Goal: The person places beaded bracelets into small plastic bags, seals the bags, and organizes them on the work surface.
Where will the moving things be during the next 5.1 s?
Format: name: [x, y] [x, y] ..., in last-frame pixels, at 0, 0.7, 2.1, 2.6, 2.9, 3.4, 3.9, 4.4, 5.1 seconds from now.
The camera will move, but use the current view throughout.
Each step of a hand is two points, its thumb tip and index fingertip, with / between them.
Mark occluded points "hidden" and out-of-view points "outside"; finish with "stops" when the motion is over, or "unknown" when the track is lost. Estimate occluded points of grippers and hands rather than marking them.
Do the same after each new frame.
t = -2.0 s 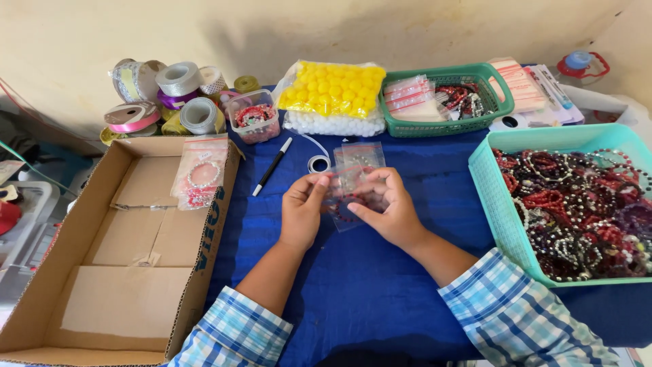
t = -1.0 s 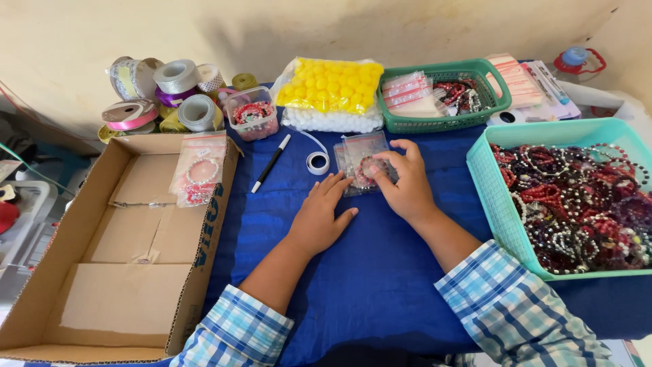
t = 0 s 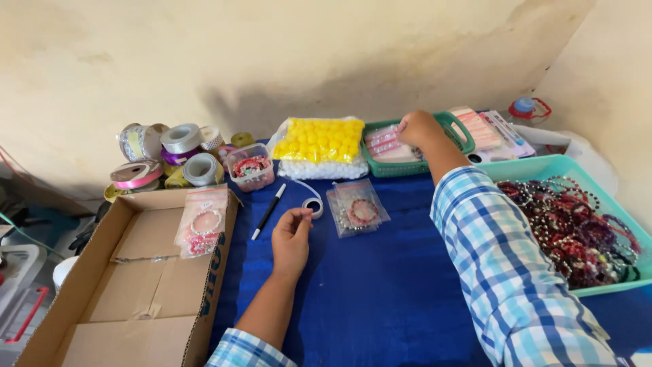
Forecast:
small clear zip bag: hidden hidden [378, 143] [327, 225] [331, 223] [338, 221] [336, 222] [334, 233] [343, 241]
left hand: [310, 216]/[311, 213] [310, 217]/[312, 214] [307, 216]/[309, 212] [348, 243]/[346, 234] [342, 238]/[344, 237] [348, 240]/[345, 243] [345, 241]/[345, 241] [347, 250]/[343, 249] [336, 233]/[333, 234]
right hand: [399, 138]/[400, 133] [396, 143]/[396, 134] [390, 126]/[390, 132] [350, 240]/[356, 235] [350, 246]/[351, 237] [351, 244]/[352, 237] [352, 244]/[356, 240] [359, 236]/[363, 234] [362, 229]/[362, 224]

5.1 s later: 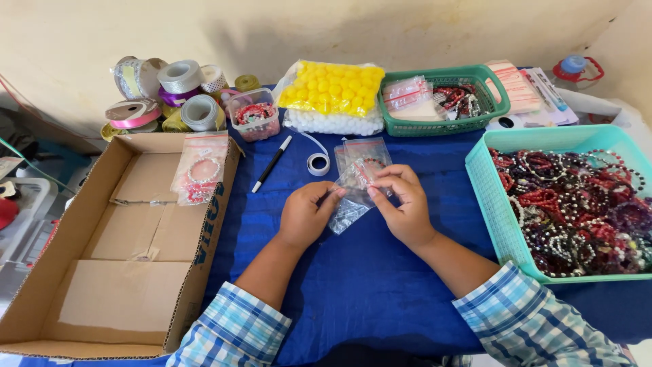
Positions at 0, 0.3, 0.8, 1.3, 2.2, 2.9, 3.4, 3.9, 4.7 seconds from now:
small clear zip bag: [350, 202] [352, 206] [345, 218] [355, 216] [345, 208] stops
black and white beaded bracelet: hidden hidden hidden hidden hidden hidden hidden [559, 152] [358, 171]
left hand: [344, 193]/[340, 194] [345, 194]/[341, 194] [350, 203]/[351, 198] [350, 199]/[355, 193] [342, 188]/[346, 183] stops
right hand: [372, 191]/[373, 185] [371, 193]/[373, 188] [363, 201]/[356, 194] [361, 198]/[357, 186] [598, 182]/[595, 175] [609, 201]/[607, 180] [609, 190]/[609, 178] [588, 143]/[584, 139] [374, 164]/[370, 159]

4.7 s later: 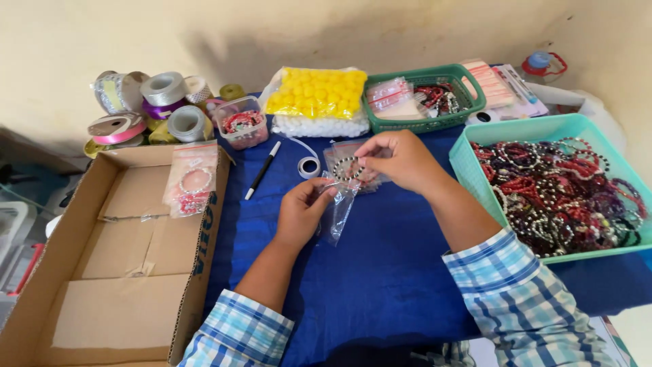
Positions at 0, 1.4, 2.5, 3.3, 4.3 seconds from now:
small clear zip bag: [338, 209] [347, 218] [352, 220] [350, 220] [348, 213]
black and white beaded bracelet: [347, 169] [347, 230] [353, 232] [350, 233] [349, 224]
left hand: [333, 192]/[333, 186] [337, 194]/[341, 192] [336, 195]/[338, 193] [337, 197]/[340, 197] [329, 190]/[334, 190]
right hand: [362, 162]/[359, 157] [356, 188]/[352, 187] [350, 195]/[346, 189] [351, 194]/[347, 194] [359, 185]/[350, 183]

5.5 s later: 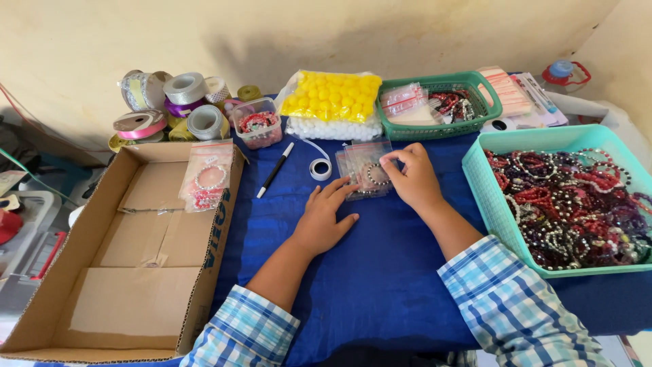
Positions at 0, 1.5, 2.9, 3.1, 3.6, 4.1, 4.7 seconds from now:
small clear zip bag: hidden hidden [358, 167] [352, 175] [359, 182] [361, 184] [360, 199]
left hand: [356, 218]/[358, 187] [348, 197]/[346, 179] [346, 195]/[347, 185] [354, 202]/[355, 195] [360, 207]/[349, 204] [355, 205]/[360, 204] [358, 214]/[357, 208]
right hand: [383, 162]/[386, 159] [410, 105]/[427, 90] [371, 162]/[374, 161] [361, 201]/[359, 194] [363, 206]/[366, 202] [364, 207]/[366, 199] [366, 211]/[364, 204]

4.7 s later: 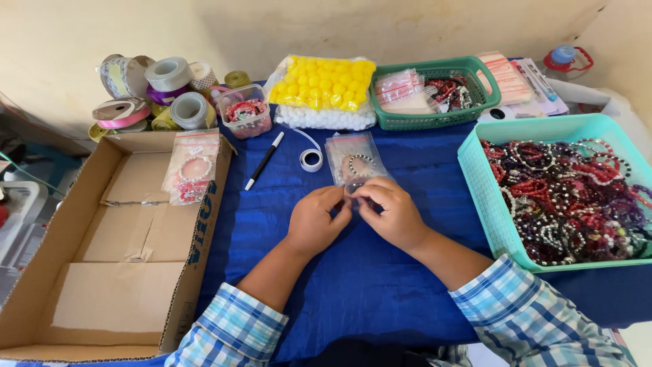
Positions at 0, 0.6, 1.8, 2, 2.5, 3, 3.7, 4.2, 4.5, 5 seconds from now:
small clear zip bag: [352, 189] [356, 206] [345, 198] [346, 198] [341, 218] [341, 214] [344, 205] [344, 205] [339, 206] [347, 207]
left hand: [350, 204]/[349, 199] [348, 204]/[343, 194] [338, 189]/[332, 189] [338, 189]/[333, 188] [347, 200]/[346, 195] [347, 199]/[346, 193] [344, 195]/[341, 187] [343, 195]/[336, 191] [333, 187]/[332, 189] [352, 201]/[343, 189]
right hand: [359, 201]/[357, 194] [371, 195]/[374, 187] [365, 187]/[361, 184] [364, 188]/[358, 184] [357, 200]/[356, 195] [357, 199]/[359, 197] [355, 207]/[348, 184] [356, 207]/[350, 182] [356, 198]/[356, 192] [360, 196]/[362, 191]

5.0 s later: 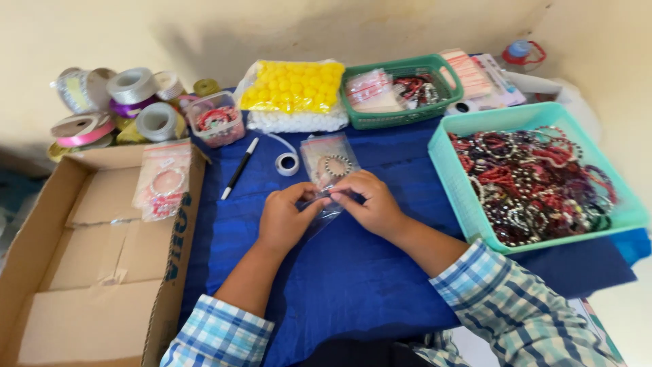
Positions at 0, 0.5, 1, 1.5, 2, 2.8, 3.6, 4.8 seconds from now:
dark beaded bracelet: hidden hidden hidden [501, 187] [510, 167] [523, 151] [540, 125] [347, 168]
left hand: [328, 203]/[318, 192] [328, 198]/[322, 189] [326, 192]/[321, 187] [324, 190]/[321, 187] [325, 191]/[321, 188] [324, 192]/[321, 189] [324, 192]/[320, 189] [325, 198]/[323, 190]
right hand: [335, 198]/[337, 193] [349, 208]/[345, 175] [502, 159]/[499, 153] [500, 188]/[503, 184] [514, 157]/[516, 158] [543, 127]/[533, 133] [574, 109]/[549, 103] [350, 166]/[351, 160]

